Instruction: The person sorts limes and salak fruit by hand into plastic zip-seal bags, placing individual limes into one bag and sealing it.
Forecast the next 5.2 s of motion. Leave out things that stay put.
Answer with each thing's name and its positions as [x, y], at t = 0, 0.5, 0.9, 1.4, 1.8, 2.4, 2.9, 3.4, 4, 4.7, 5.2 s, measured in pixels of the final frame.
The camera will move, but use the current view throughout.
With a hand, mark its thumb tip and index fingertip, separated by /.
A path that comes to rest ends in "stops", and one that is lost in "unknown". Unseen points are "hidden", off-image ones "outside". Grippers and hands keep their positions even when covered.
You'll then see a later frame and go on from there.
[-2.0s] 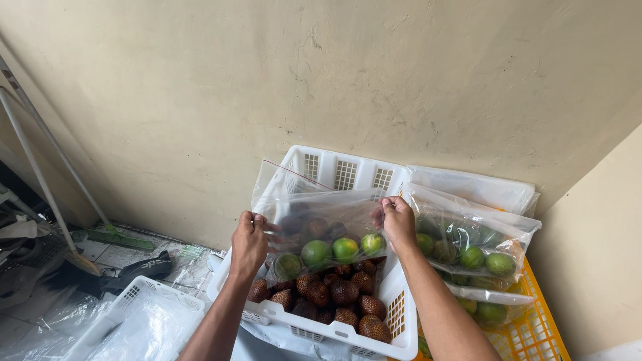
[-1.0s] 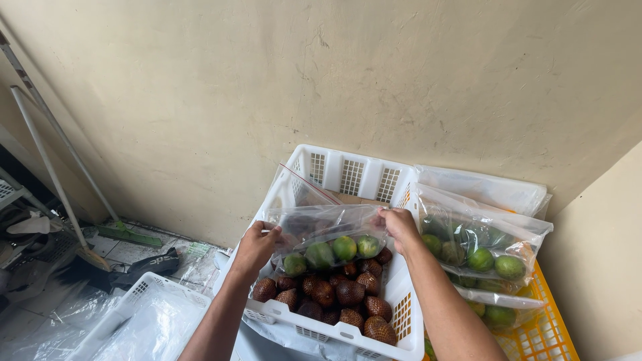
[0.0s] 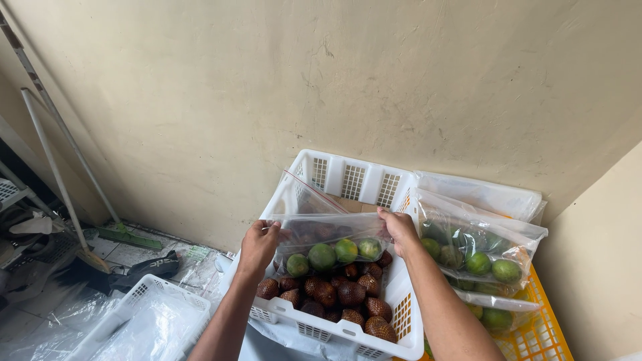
clear zip bag of limes: [331, 242] [334, 232] [336, 236] [340, 245] [346, 243] [354, 243] [354, 245] [348, 250] [339, 255] [354, 253] [346, 262]
left hand: [278, 224]/[279, 227] [286, 219]/[285, 209] [282, 210]/[283, 209] [279, 213]/[272, 200] [288, 210]/[288, 194] [282, 201]/[291, 191] [289, 204]/[293, 189] [289, 213]/[297, 203] [290, 223]/[301, 213] [347, 216]/[332, 218] [343, 223]/[325, 243]
right hand: [380, 206]/[379, 215] [396, 197]/[398, 199] [408, 210]/[423, 194] [419, 212]/[426, 193] [425, 214]/[431, 192] [451, 206]/[454, 192] [444, 212]/[447, 198] [451, 209]/[445, 207] [390, 235]/[388, 238] [401, 211]/[392, 225] [371, 250]/[374, 229]

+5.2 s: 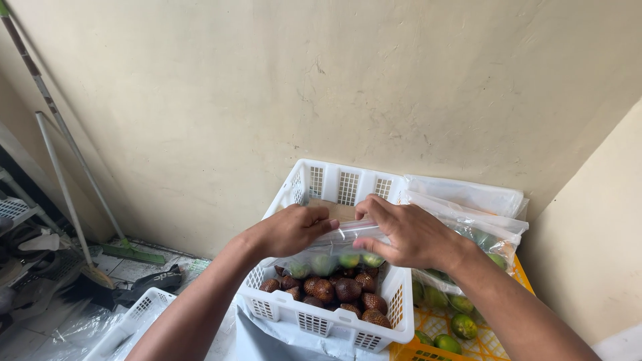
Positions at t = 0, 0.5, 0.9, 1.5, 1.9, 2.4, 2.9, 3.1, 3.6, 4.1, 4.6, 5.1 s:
clear zip bag of limes: [335, 251] [340, 249] [346, 242] [341, 248] [347, 245] [344, 252] [349, 250] [348, 253] [343, 253] [350, 259] [348, 257] [347, 265]
left hand: [332, 217]/[318, 236] [343, 227]/[317, 221] [318, 223]/[323, 216] [320, 227]/[321, 220] [322, 225]/[320, 220] [324, 237]/[322, 230] [326, 236]/[321, 233] [334, 248]/[318, 237] [312, 236]/[317, 232] [333, 252]/[320, 249] [316, 243]/[322, 239] [322, 261]/[321, 250]
right hand: [356, 238]/[359, 220] [367, 216]/[372, 221] [370, 209]/[373, 217] [379, 217]/[383, 219] [383, 214]/[378, 219] [378, 235]/[378, 231] [381, 224]/[374, 229] [379, 237]/[373, 236] [384, 230]/[380, 239] [379, 254]/[379, 248] [388, 238]/[385, 246] [378, 260]/[382, 258]

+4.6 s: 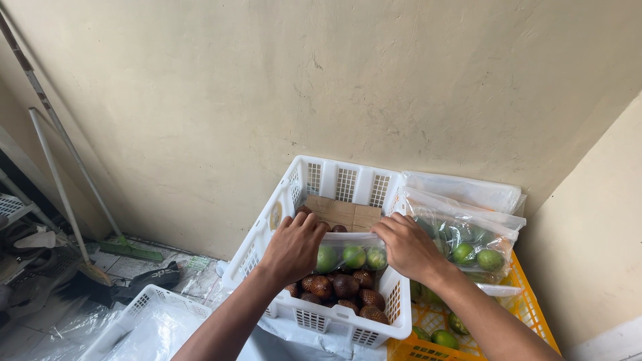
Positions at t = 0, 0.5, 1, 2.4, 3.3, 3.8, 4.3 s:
clear zip bag of limes: [345, 254] [344, 261] [345, 259] [339, 256] [333, 262] [332, 263] [324, 260]
left hand: [313, 240]/[318, 235] [319, 257]/[318, 247] [311, 251]/[315, 247] [311, 246]/[311, 244] [319, 259]/[316, 249] [315, 264]/[313, 247] [314, 254]/[314, 249]
right hand: [385, 234]/[381, 242] [375, 256]/[379, 254] [383, 246]/[365, 245] [371, 241]/[366, 247] [351, 256]/[353, 253] [350, 257]/[354, 257] [332, 252]/[332, 247]

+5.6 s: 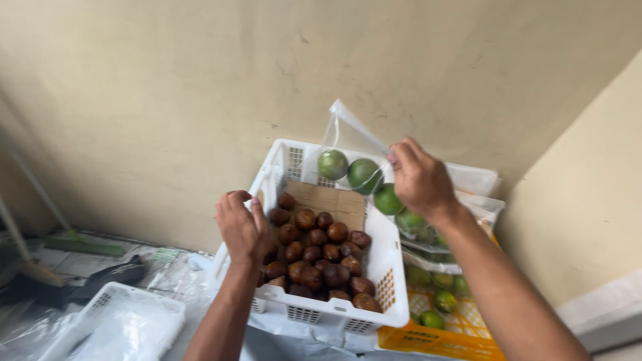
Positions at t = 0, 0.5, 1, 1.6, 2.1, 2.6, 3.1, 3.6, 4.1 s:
clear zip bag of limes: [369, 172] [479, 229] [478, 233] [485, 251] [439, 286] [461, 289] [465, 267] stops
left hand: [255, 200]/[248, 200] [257, 202]/[254, 202] [402, 282]/[402, 286] [485, 332]/[477, 327] [504, 342]/[479, 331] [374, 230]/[375, 225] [287, 241]/[281, 245] [287, 232]/[284, 239] [279, 207]/[284, 218]
right hand: [389, 157]/[392, 160] [499, 221]/[502, 224] [497, 233]/[493, 233] [486, 249]/[485, 251] [431, 284]/[434, 283] [470, 272]/[467, 264] [382, 244]/[383, 239] [334, 241]/[336, 243] [379, 198]/[377, 197]

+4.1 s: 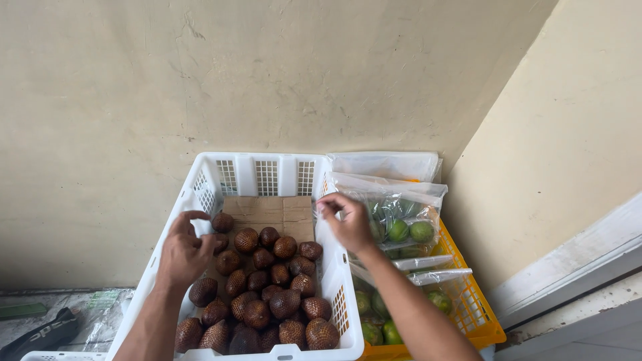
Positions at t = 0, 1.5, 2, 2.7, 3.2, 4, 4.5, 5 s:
empty clear zip bag: hidden [377, 167] [367, 116] [231, 204] [225, 200] [228, 218] [231, 198] [228, 210]
left hand: [207, 236]/[217, 247] [202, 225]/[209, 251] [208, 224]/[212, 244] [215, 218]/[225, 228] [217, 242]/[221, 231] [217, 233]/[214, 229] [221, 229]/[211, 231] [220, 235]/[219, 231]
right hand: [319, 206]/[317, 205] [378, 160]/[375, 163] [389, 91]/[388, 92] [264, 196]/[275, 182] [267, 214]/[258, 213] [262, 207]/[259, 205] [239, 242]/[248, 240] [245, 237]/[249, 230]

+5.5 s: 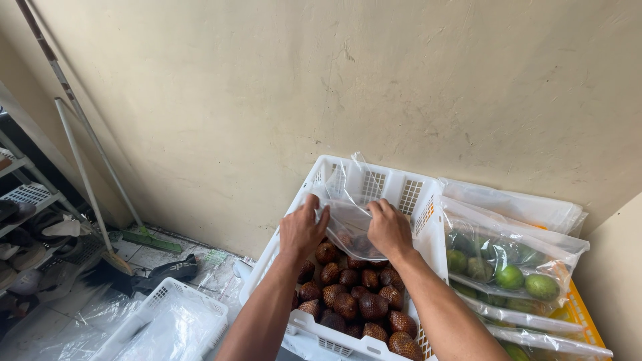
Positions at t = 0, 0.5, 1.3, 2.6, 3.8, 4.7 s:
empty clear zip bag: [346, 209] [359, 214] [359, 191] [363, 209] [364, 212] [361, 208]
left hand: [326, 212]/[320, 209] [333, 226]/[326, 205] [288, 190]/[283, 195] [313, 204]/[307, 198] [311, 201]/[311, 203] [296, 201]/[292, 191]
right hand: [378, 217]/[367, 210] [399, 207]/[387, 201] [420, 195]/[423, 195] [422, 212]/[419, 198] [425, 199]/[422, 195] [427, 205]/[434, 201]

